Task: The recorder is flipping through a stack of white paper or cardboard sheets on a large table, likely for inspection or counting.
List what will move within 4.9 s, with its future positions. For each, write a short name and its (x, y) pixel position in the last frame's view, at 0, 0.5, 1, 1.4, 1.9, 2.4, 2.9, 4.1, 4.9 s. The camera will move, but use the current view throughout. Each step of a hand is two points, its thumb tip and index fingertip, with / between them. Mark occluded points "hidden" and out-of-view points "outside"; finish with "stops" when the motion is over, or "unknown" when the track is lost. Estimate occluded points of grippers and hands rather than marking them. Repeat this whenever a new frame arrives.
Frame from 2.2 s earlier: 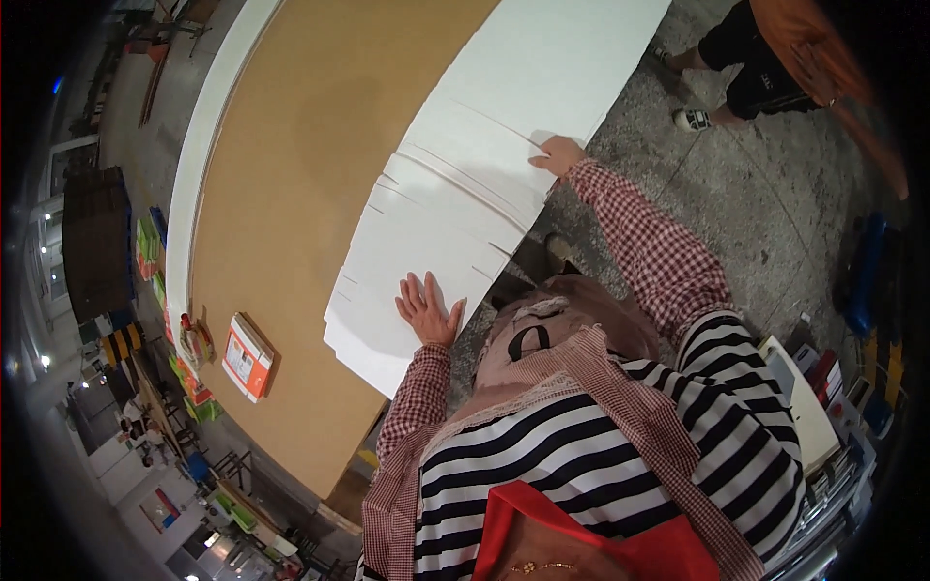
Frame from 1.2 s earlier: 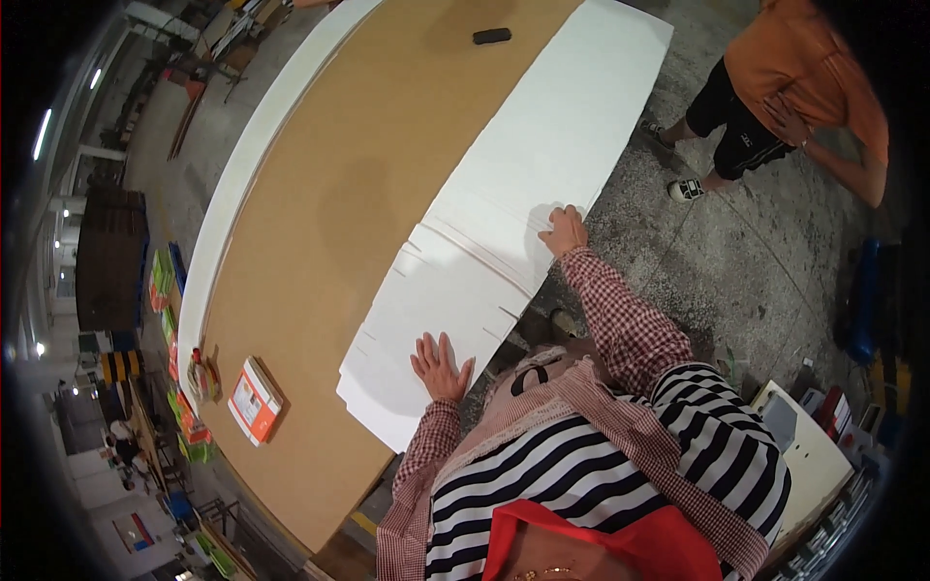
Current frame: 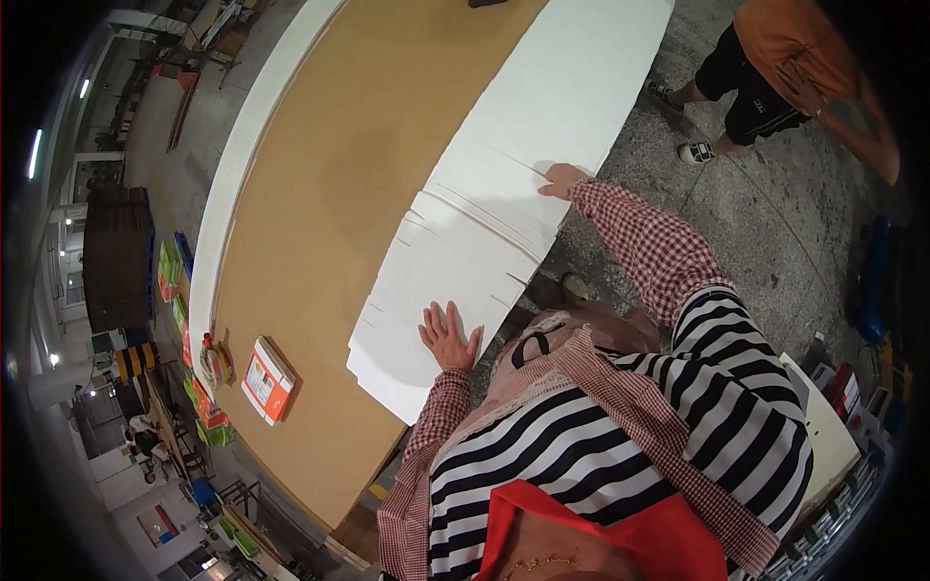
right hand: (538, 194)/(549, 179) (552, 197)/(563, 195) (545, 194)/(555, 192) (566, 188)/(570, 181) (550, 184)/(565, 190) (551, 183)/(563, 184) (603, 202)/(590, 225) (627, 176)/(609, 193) (544, 233)/(545, 222)

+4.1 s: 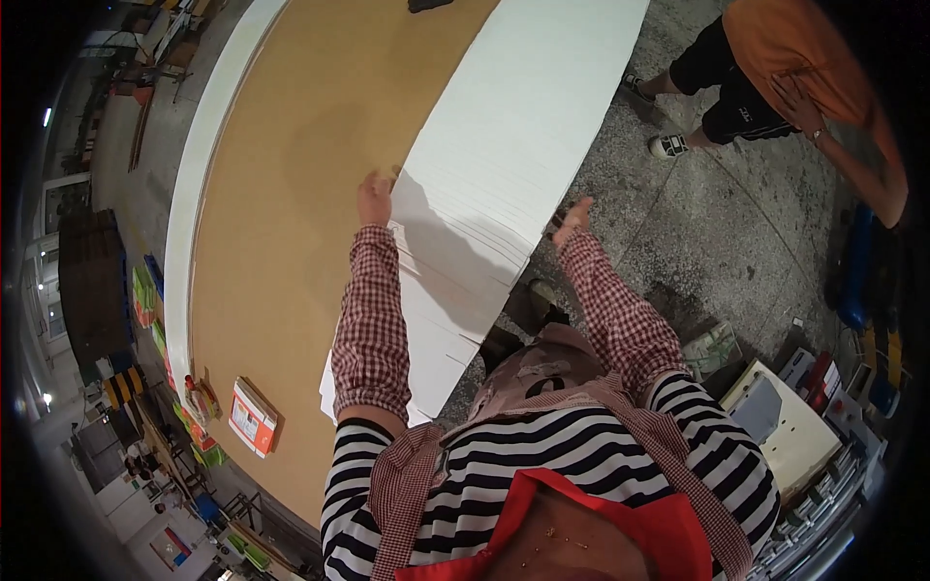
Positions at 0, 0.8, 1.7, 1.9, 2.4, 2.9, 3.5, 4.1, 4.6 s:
stack of white cardboard sheets: (453, 261) (431, 291) (421, 284) (418, 287) (424, 286) (428, 289) (420, 281) (422, 289) (412, 289)
left hand: (384, 176)/(378, 172) (463, 405)/(423, 379) (456, 389)/(428, 367) (456, 389)/(428, 367) (453, 393)/(426, 370) (453, 394)/(428, 367) (452, 391)/(427, 365) (453, 390)/(428, 363) (461, 385)/(426, 362)
right hand: (592, 198)/(573, 213) (499, 279)/(501, 265) (466, 253)/(492, 237) (458, 255)/(487, 238) (471, 257)/(495, 249) (468, 253)/(475, 255) (474, 249)/(493, 245) stops

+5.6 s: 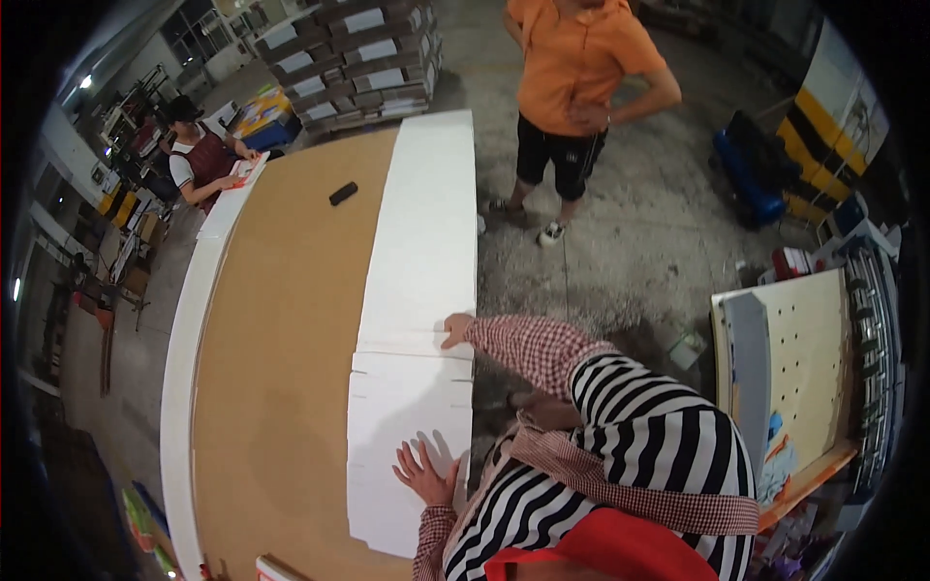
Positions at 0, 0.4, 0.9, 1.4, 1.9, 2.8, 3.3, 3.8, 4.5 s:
stack of white cardboard sheets: (413, 389) (410, 390) (409, 396) (399, 399) (395, 401) (398, 404) (395, 400) (403, 397) (408, 399)
left hand: (460, 460)/(419, 443) (468, 458)/(433, 438) (471, 453)/(437, 431) (469, 451)/(435, 431) (468, 459)/(435, 440) unknown
right hand: (441, 350)/(450, 334) (444, 353)/(449, 333) (463, 329)/(452, 337) (456, 357)/(452, 336) (457, 364)/(454, 346) (457, 357)/(456, 351) (460, 360)/(456, 351) (446, 367)/(443, 347) (446, 363)/(445, 343)

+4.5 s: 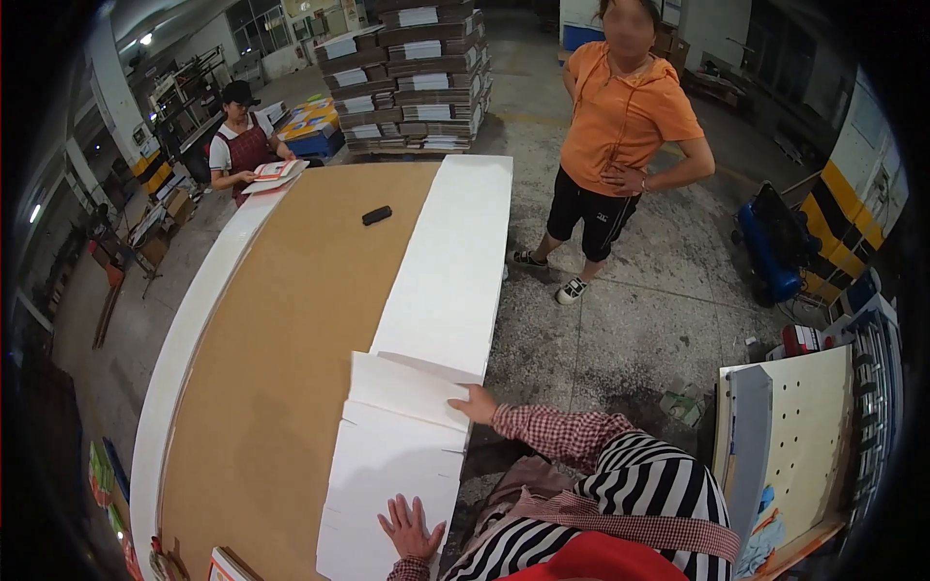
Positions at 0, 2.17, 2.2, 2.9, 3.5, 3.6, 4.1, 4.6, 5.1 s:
stack of white cardboard sheets: (404, 433) (391, 444) (391, 444) (391, 447) (397, 443) (394, 448) stops
right hand: (450, 405)/(452, 385) (451, 406)/(448, 395) (450, 406)/(447, 396) (452, 422)/(451, 401) (443, 389)/(444, 398) (434, 399)/(436, 406) (460, 385)/(455, 393) (451, 415)/(454, 407) (450, 413)/(452, 401)

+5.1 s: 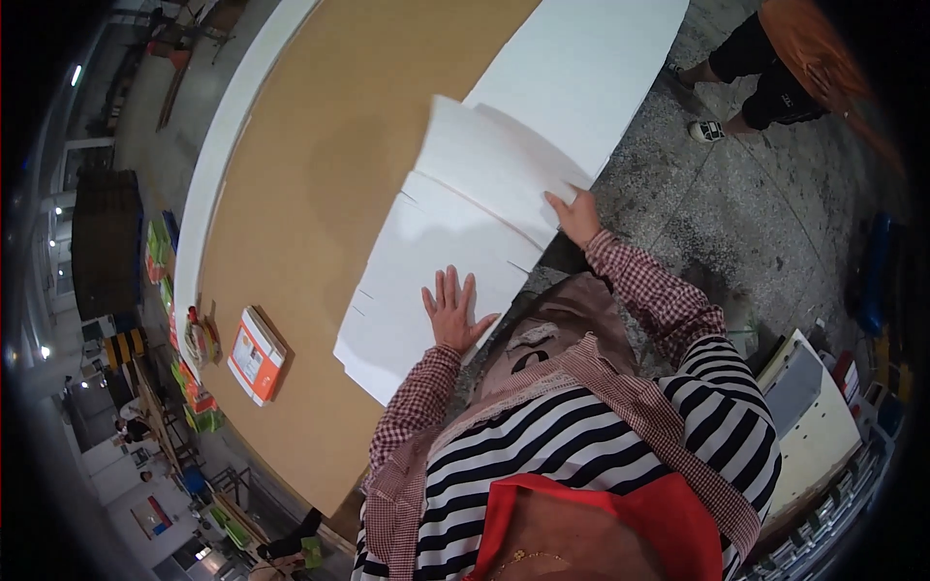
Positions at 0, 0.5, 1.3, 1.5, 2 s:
right hand: (546, 197)/(552, 183) (550, 185)/(553, 174) (570, 163)/(582, 174) (571, 162)/(580, 171) (571, 171)/(581, 169)

